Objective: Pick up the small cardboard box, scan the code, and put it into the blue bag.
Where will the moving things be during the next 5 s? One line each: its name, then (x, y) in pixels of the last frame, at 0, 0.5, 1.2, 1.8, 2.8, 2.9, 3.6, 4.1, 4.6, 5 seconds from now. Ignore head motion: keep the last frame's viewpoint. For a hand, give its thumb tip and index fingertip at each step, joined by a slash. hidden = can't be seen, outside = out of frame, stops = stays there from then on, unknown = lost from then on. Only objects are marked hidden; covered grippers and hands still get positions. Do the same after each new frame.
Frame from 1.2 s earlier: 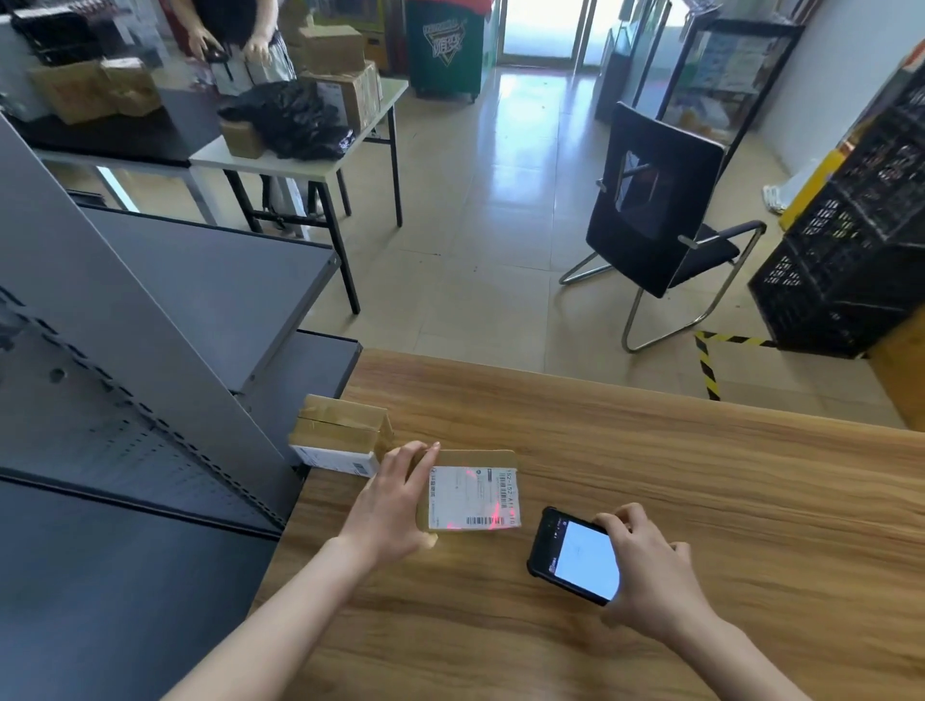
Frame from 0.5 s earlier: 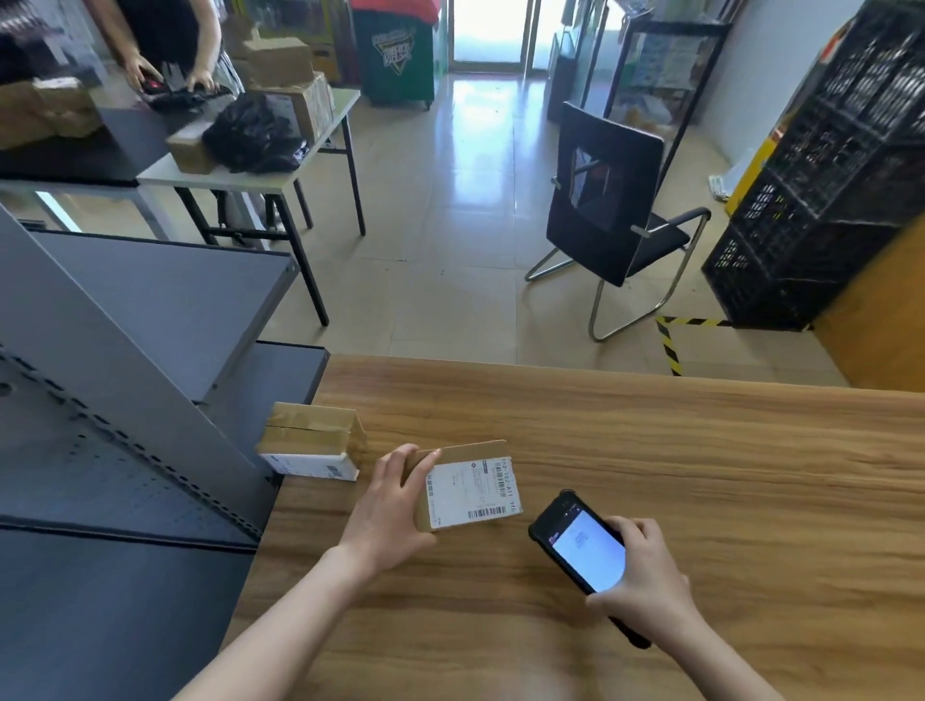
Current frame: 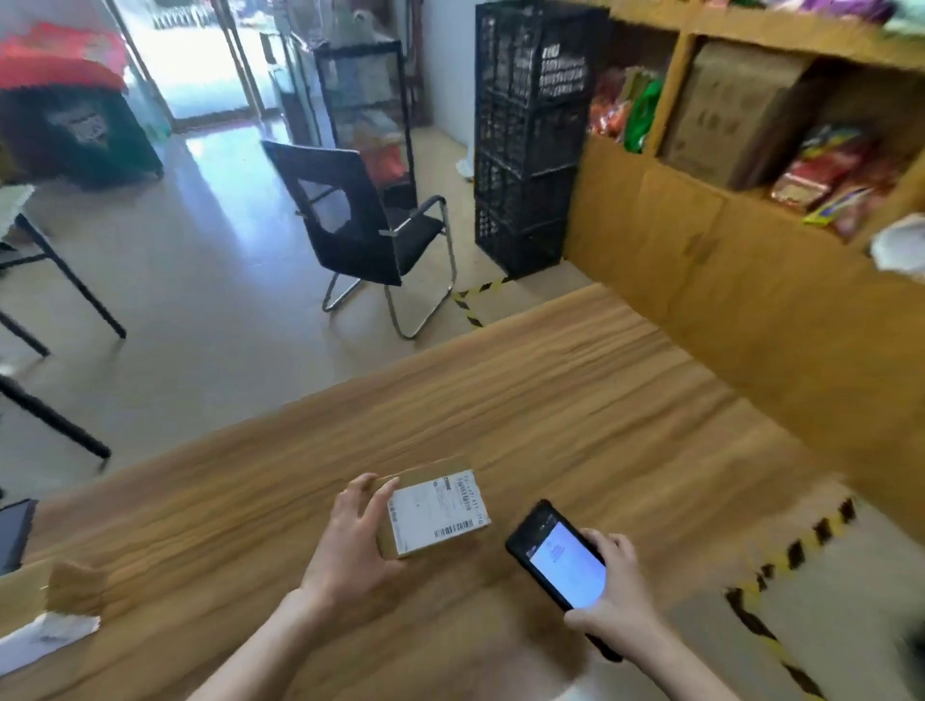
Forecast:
flat cardboard box with white label: (432, 507) (844, 572) outside outside outside outside outside hidden hidden hidden
black handheld barcode scanner: (565, 568) outside outside outside outside outside outside outside outside (472, 672)
left hand: (411, 564)/(395, 474) (829, 604)/(833, 513) outside outside outside outside outside outside outside outside
right hand: (566, 622)/(575, 535) outside outside outside outside outside outside outside outside (489, 688)/(443, 622)

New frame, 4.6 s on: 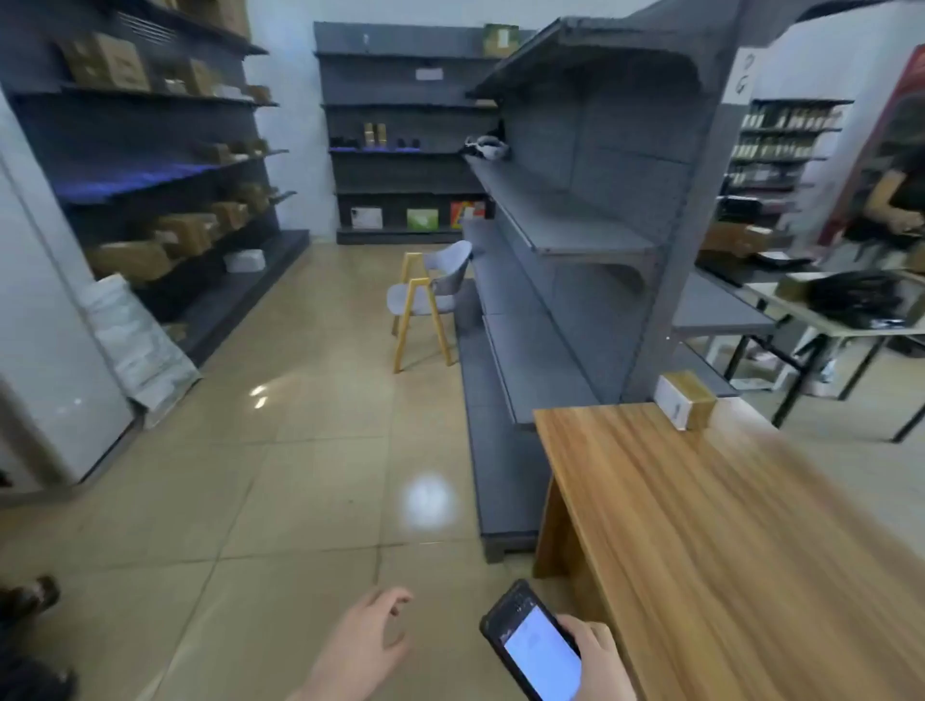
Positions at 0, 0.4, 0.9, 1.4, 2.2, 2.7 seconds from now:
small taped cardboard box with white label: (684, 400) (684, 400) (684, 400) (684, 400) (748, 418) (749, 429)
black handheld barcode scanner: (538, 650) (704, 587) (771, 515) (751, 448) (773, 472) (785, 481)
left hand: (412, 639)/(416, 598) (581, 513)/(591, 493) (659, 433)/(673, 413) (663, 392)/(701, 377) (732, 417)/(757, 402) (746, 411)/(761, 409)
right hand: (535, 633)/(558, 588) (698, 590)/(734, 577) (751, 506)/(797, 513) (761, 447)/(774, 450) (769, 465)/(801, 476) (760, 476)/(817, 488)

